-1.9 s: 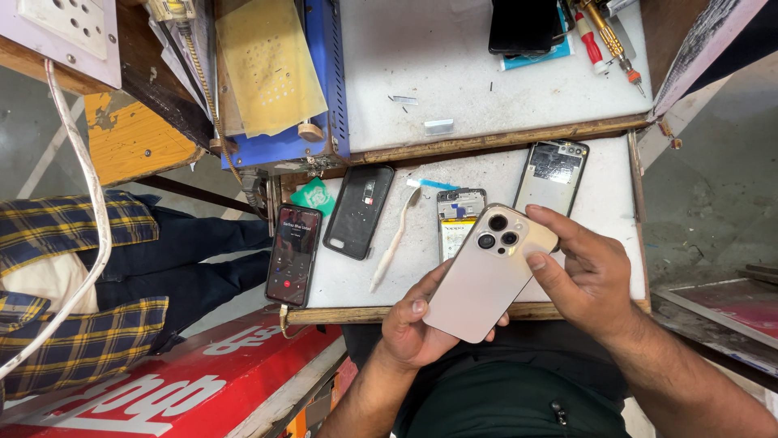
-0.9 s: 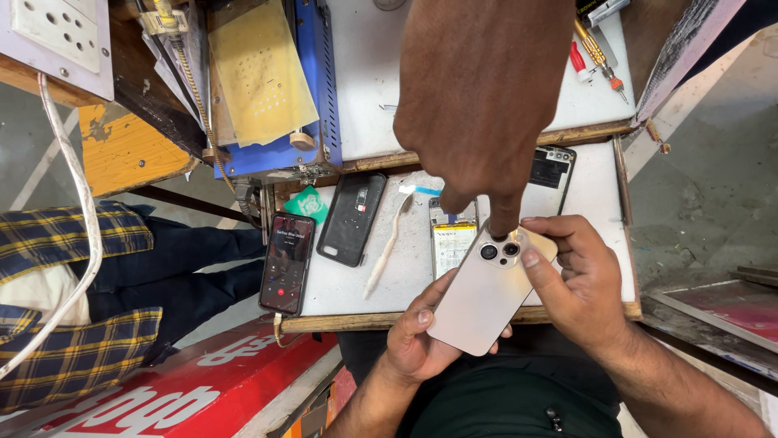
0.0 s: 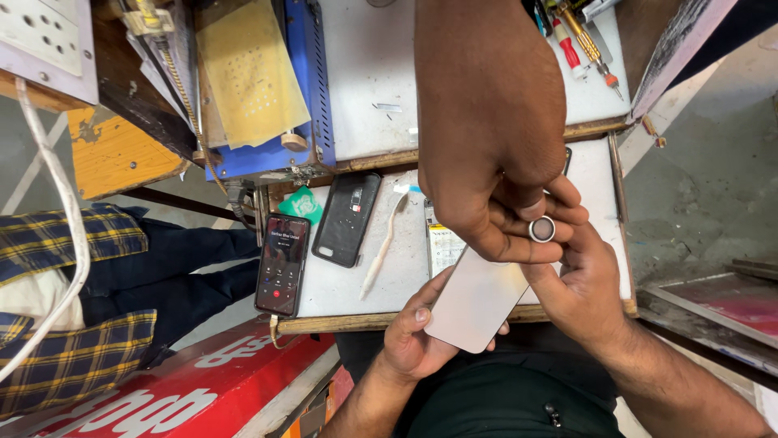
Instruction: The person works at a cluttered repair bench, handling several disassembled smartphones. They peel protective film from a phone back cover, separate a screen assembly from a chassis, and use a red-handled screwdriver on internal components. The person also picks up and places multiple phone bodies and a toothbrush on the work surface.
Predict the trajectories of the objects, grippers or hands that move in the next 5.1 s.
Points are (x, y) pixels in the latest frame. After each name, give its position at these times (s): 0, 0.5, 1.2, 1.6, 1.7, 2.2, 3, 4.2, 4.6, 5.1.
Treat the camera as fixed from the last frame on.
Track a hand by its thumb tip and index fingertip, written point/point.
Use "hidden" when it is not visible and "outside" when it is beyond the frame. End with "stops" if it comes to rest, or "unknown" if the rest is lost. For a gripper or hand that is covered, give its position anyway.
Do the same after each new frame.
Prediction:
gold iPhone: (483, 293) (471, 283) (449, 215) (457, 95) (456, 88) (460, 122) stops
opened phone with exposed battery: (442, 246) (442, 246) (442, 246) (442, 246) (442, 246) (442, 246) (417, 247) (414, 243) (441, 220) (442, 203)
left hand: (424, 312)/(475, 261) (419, 297)/(464, 243) (422, 194)/(433, 151) (457, 136)/(443, 101) (461, 133)/(445, 97) (403, 249)/(393, 228) (468, 290)/(450, 239) (457, 259)/(441, 224) (471, 250)/(445, 216) (471, 250)/(446, 217)
right hand: (526, 255)/(530, 218) (536, 240)/(549, 213) (556, 231)/(549, 225) (567, 229)/(557, 226) (570, 229)/(559, 226) (537, 246)/(523, 242) (479, 220)/(469, 195) (480, 264)/(471, 238) (522, 257)/(511, 238) (491, 264)/(480, 241)

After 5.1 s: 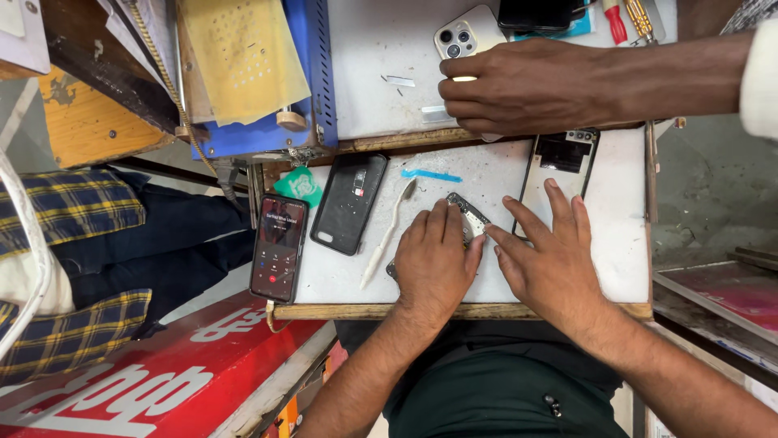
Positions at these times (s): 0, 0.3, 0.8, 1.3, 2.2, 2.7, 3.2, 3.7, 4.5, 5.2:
opened phone with exposed battery: (468, 220) (467, 224) (461, 227) (459, 232) (462, 232) (453, 238) (454, 232) (446, 236) (460, 230) (459, 225)
left hand: (479, 241)/(454, 205) (479, 240)/(446, 200) (478, 240)/(448, 200) (476, 235)/(443, 198) (454, 220)/(448, 201) (455, 224)/(447, 198) (456, 223)/(443, 196) (445, 223)/(436, 198) (485, 242)/(464, 208) (478, 245)/(460, 210)
right hand: (500, 256)/(489, 231) (499, 256)/(488, 229) (496, 248)/(490, 217) (501, 242)/(492, 220) (490, 253)/(486, 222) (473, 244)/(464, 198) (475, 242)/(480, 203) (498, 217)/(491, 194) (491, 215)/(490, 197) (486, 227)/(484, 210)

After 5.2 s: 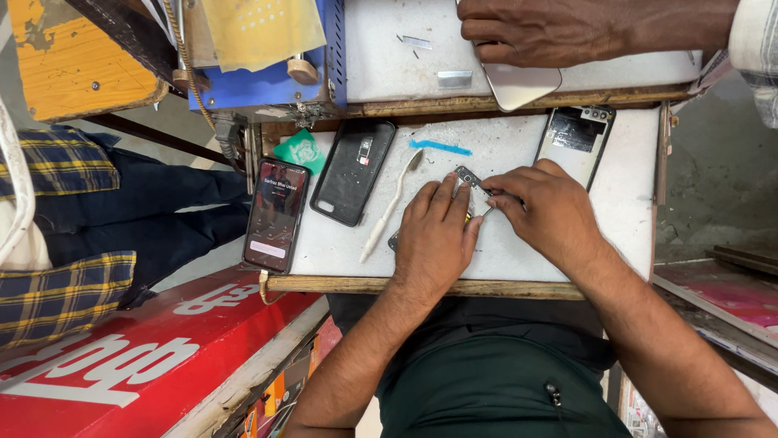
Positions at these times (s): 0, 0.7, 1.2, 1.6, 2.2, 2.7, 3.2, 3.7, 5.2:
opened phone with exposed battery: (468, 195) (469, 196) (444, 219) (439, 217) (440, 218) (440, 217) (440, 217) (443, 213) (451, 217)
white toothbrush: (391, 207) (391, 207) (400, 189) (348, 190) (327, 197) (318, 189) (324, 185) (322, 204) (322, 204)
left hand: (479, 222)/(464, 186) (475, 230)/(466, 190) (409, 213)/(396, 194) (345, 224)/(333, 214) (324, 219)/(313, 210) (325, 210)/(312, 192) (328, 207)/(313, 187) (441, 266)/(421, 225) outside
right hand: (489, 203)/(489, 186) (494, 202)/(486, 187) (482, 226)/(474, 198) (466, 230)/(472, 197) (462, 242)/(470, 195) (461, 244)/(469, 196) (458, 248)/(468, 196) (458, 246)/(469, 197) (458, 260)/(474, 203)

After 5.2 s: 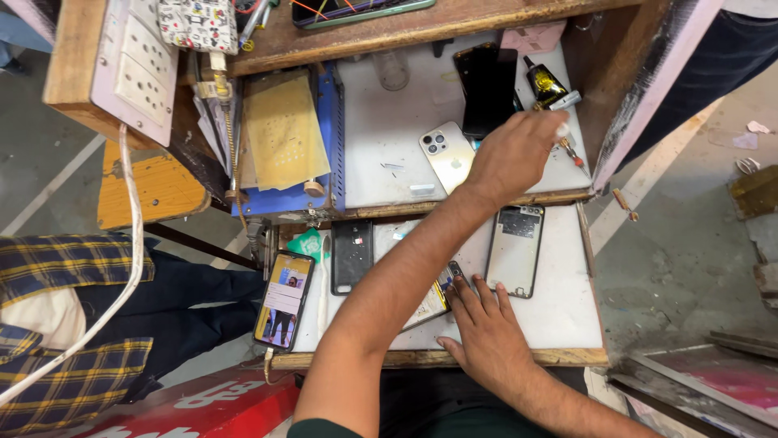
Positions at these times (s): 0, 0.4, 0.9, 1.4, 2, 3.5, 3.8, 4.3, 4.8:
black phone case: (351, 257) (351, 257) (351, 257) (352, 254) (367, 259) stops
red-handled screwdriver: (560, 129) (348, 234) (394, 321) (355, 269) (328, 271) (397, 255) (398, 255) (398, 256) (410, 264)
left hand: (551, 136)/(558, 116) (354, 231)/(340, 215) (395, 322)/(384, 307) (376, 291)/(348, 260) (341, 274)/(337, 259) (426, 256)/(388, 233) (427, 254)/(389, 232) (428, 255)/(388, 233) (439, 263)/(403, 244)

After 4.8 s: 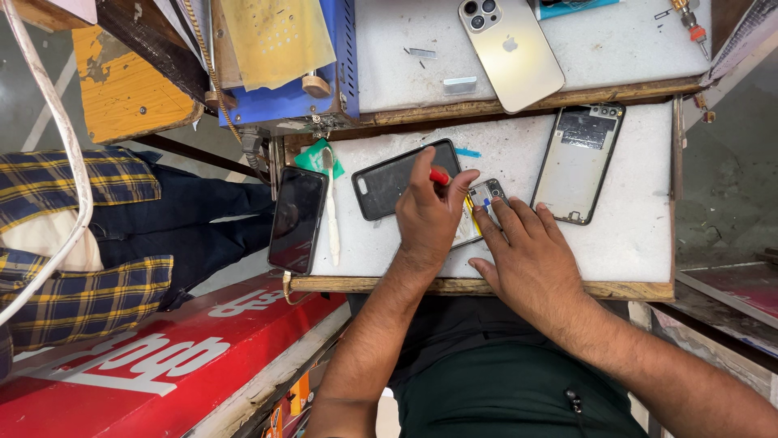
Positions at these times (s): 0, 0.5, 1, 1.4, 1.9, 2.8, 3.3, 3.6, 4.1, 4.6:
opened phone with exposed battery: (470, 219) (472, 221) (479, 213) (469, 217) (474, 220) (458, 218) stops
red-handled screwdriver: (440, 178) (449, 180) (458, 182) (466, 184) (469, 179) (422, 184) (382, 200) (399, 173) (419, 148) (392, 148)
left hand: (475, 177)/(433, 154) (471, 197)/(487, 180) (475, 195)/(481, 165) (467, 185)/(475, 154) (472, 181)/(483, 153) (434, 185)/(429, 149) (391, 204)/(376, 189) (410, 176)/(397, 159) (434, 152)/(412, 117) (410, 149)/(374, 120)
right hand: (473, 264)/(481, 212) (473, 264)/(482, 210) (474, 266)/(483, 213) (475, 264)/(482, 211) (475, 264)/(480, 208) (481, 267)/(487, 214) (509, 241)/(508, 206) (506, 237)/(507, 208) (507, 228)/(505, 201) (497, 180)/(494, 157)

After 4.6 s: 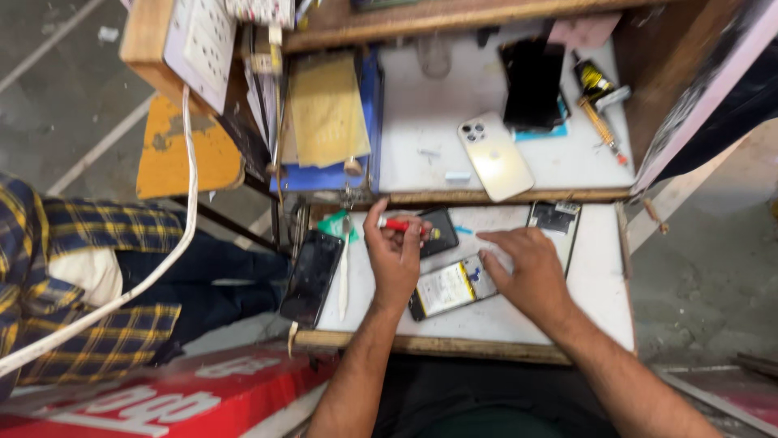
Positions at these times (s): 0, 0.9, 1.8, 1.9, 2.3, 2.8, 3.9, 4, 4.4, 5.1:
red-handled screwdriver: (400, 225) (410, 234) (444, 291) (444, 291) (445, 291) (484, 309) (486, 297) (481, 296) (462, 293) (459, 292)
left hand: (415, 227)/(388, 202) (423, 235)/(401, 209) (457, 297)/(440, 267) (458, 298)/(442, 268) (459, 298)/(444, 268) (482, 318)/(503, 307) (486, 313)/(510, 292) (486, 316)/(513, 295) (471, 301)/(465, 271) (470, 301)/(459, 269)
right hand: (485, 257)/(482, 238) (504, 273)/(499, 263) (493, 301)/(483, 292) (493, 301)/(484, 292) (491, 302)/(485, 295) (491, 308)/(485, 294) (493, 308)/(487, 292) (494, 309)/(486, 293) (493, 300)/(486, 291) (493, 299)/(487, 291)

